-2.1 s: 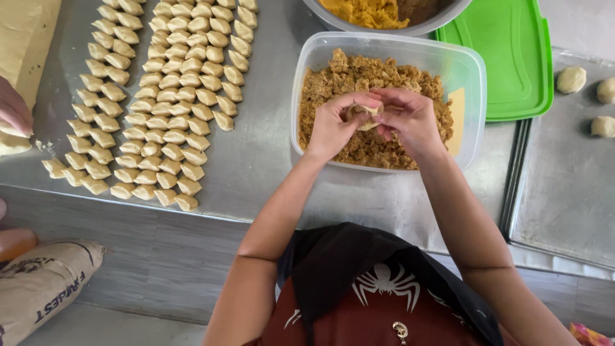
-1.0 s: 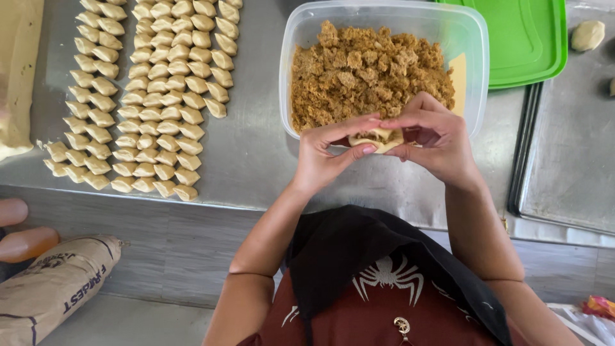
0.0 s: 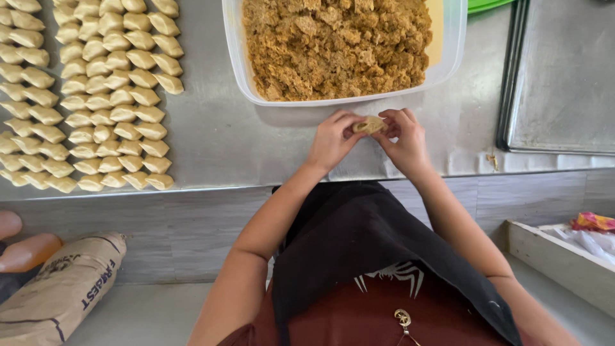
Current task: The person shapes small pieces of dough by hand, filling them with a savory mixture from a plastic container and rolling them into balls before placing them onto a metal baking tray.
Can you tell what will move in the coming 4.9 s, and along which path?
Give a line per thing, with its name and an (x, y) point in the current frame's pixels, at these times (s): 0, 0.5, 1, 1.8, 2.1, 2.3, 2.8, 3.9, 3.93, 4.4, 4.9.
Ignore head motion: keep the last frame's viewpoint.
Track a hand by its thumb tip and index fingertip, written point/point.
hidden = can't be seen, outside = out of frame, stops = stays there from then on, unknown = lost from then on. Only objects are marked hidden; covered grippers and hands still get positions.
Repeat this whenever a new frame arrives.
pale filled dough piece: (370, 126) (373, 124) (373, 127) (370, 126) (376, 118) (380, 119) (475, 81) (562, 1) stops
pale dough piece: (169, 84) (169, 84) (169, 84) (169, 84) (169, 84) (169, 84) (169, 84) (169, 84) (169, 84) (169, 84) (180, 108)
left hand: (366, 136)/(365, 120) (371, 134)/(370, 118) (373, 134)/(374, 119) (368, 122)/(363, 119) (360, 109)/(361, 107) (343, 103)/(348, 101) (361, 126)/(365, 124) (398, 136)/(401, 132) (386, 136)/(389, 131) (202, 114)/(178, 104) (182, 109)/(174, 100)
right hand: (375, 136)/(380, 121) (380, 141)/(378, 124) (378, 131)/(375, 126) (376, 128)/(374, 127) (376, 147)/(365, 129) (378, 150)/(363, 130) (497, 79)/(495, 68) (536, 10)/outside (529, 19)/outside (298, 153)/(288, 152) (267, 141)/(256, 131)

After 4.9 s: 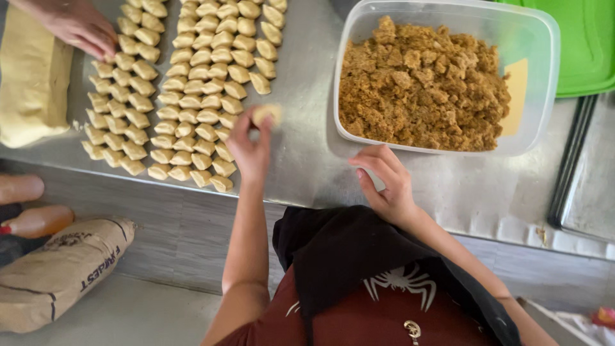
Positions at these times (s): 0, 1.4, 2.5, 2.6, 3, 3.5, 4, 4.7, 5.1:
pale dough piece: (266, 116) (433, 135) (451, 99) (453, 97) (450, 98) (451, 100) (453, 102) (451, 105) (449, 106)
left hand: (267, 117)/(261, 108) (430, 123)/(425, 121) (453, 106)/(445, 99) (454, 105)/(445, 99) (451, 104)/(441, 99) (451, 107)/(442, 100) (452, 111)/(444, 104) (450, 112)/(442, 107) (450, 111)/(441, 108)
right hand: (358, 167)/(354, 156) (480, 134)/(469, 98) (474, 90)/(483, 73) (471, 118)/(480, 66) (476, 133)/(473, 60) (486, 127)/(464, 61) (492, 124)/(471, 66) (489, 117)/(467, 64) (492, 105)/(469, 66)

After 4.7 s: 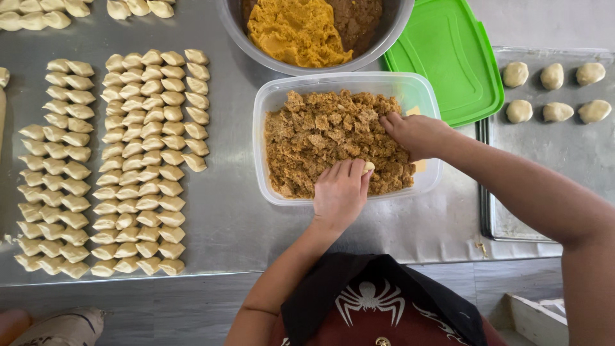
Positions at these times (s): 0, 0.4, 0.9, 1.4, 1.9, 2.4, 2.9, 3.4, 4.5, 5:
pale dough piece: (368, 167) (367, 168) (365, 170) (361, 158) (363, 143) (366, 146) (361, 139) (358, 140) (372, 152) (372, 144)
lump of brown savory filling: hidden hidden hidden (412, 132) (405, 134) (398, 135) (364, 147) (366, 142) (372, 154) (373, 147)
left hand: (370, 172)/(361, 169) (369, 171)/(361, 170) (369, 175)/(358, 173) (358, 154)/(355, 153) (362, 148)/(353, 132) (364, 157)/(361, 140) (356, 153)/(358, 133) (358, 146)/(357, 134) (370, 151)/(378, 139) (351, 143)/(366, 128)
right hand: (413, 158)/(382, 117) (412, 148)/(384, 118) (406, 141)/(383, 117) (412, 141)/(411, 125) (415, 138)/(404, 120) (389, 148)/(394, 124) (371, 162)/(373, 121) (374, 151)/(367, 124) (378, 152)/(386, 145) (386, 156)/(381, 130)

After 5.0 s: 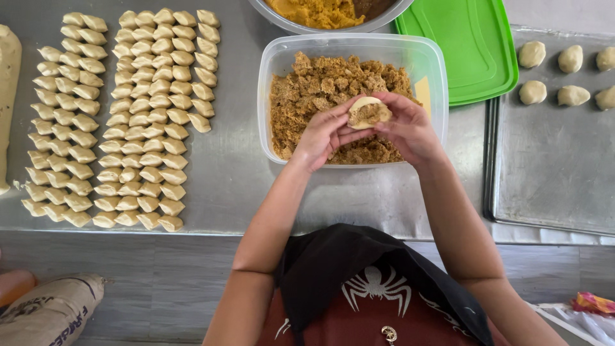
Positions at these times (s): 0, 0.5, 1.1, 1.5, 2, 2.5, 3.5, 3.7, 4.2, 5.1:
pale dough piece: (368, 112) (367, 120) (368, 116) (368, 115) (357, 112) (348, 106) (361, 118) (362, 123) (367, 146) (340, 200)
lump of brown savory filling: (369, 115) (368, 121) (368, 119) (367, 118) (358, 113) (349, 107) (361, 119) (362, 125) (367, 147) hidden
left hand: (347, 110)/(363, 98) (363, 124)/(369, 102) (353, 117)/(363, 100) (349, 114)/(359, 104) (345, 113)/(345, 101) (333, 106)/(335, 94) (356, 125)/(356, 106) (356, 126)/(359, 110) (363, 161)/(362, 123) (341, 194)/(339, 188)
right hand: (380, 124)/(377, 98) (370, 124)/(376, 112) (373, 120)/(378, 105) (378, 117)/(382, 104) (379, 110)/(374, 100) (370, 121)/(378, 113) (364, 122)/(360, 102) (365, 125)/(363, 110) (373, 165)/(372, 127) (343, 210)/(338, 190)

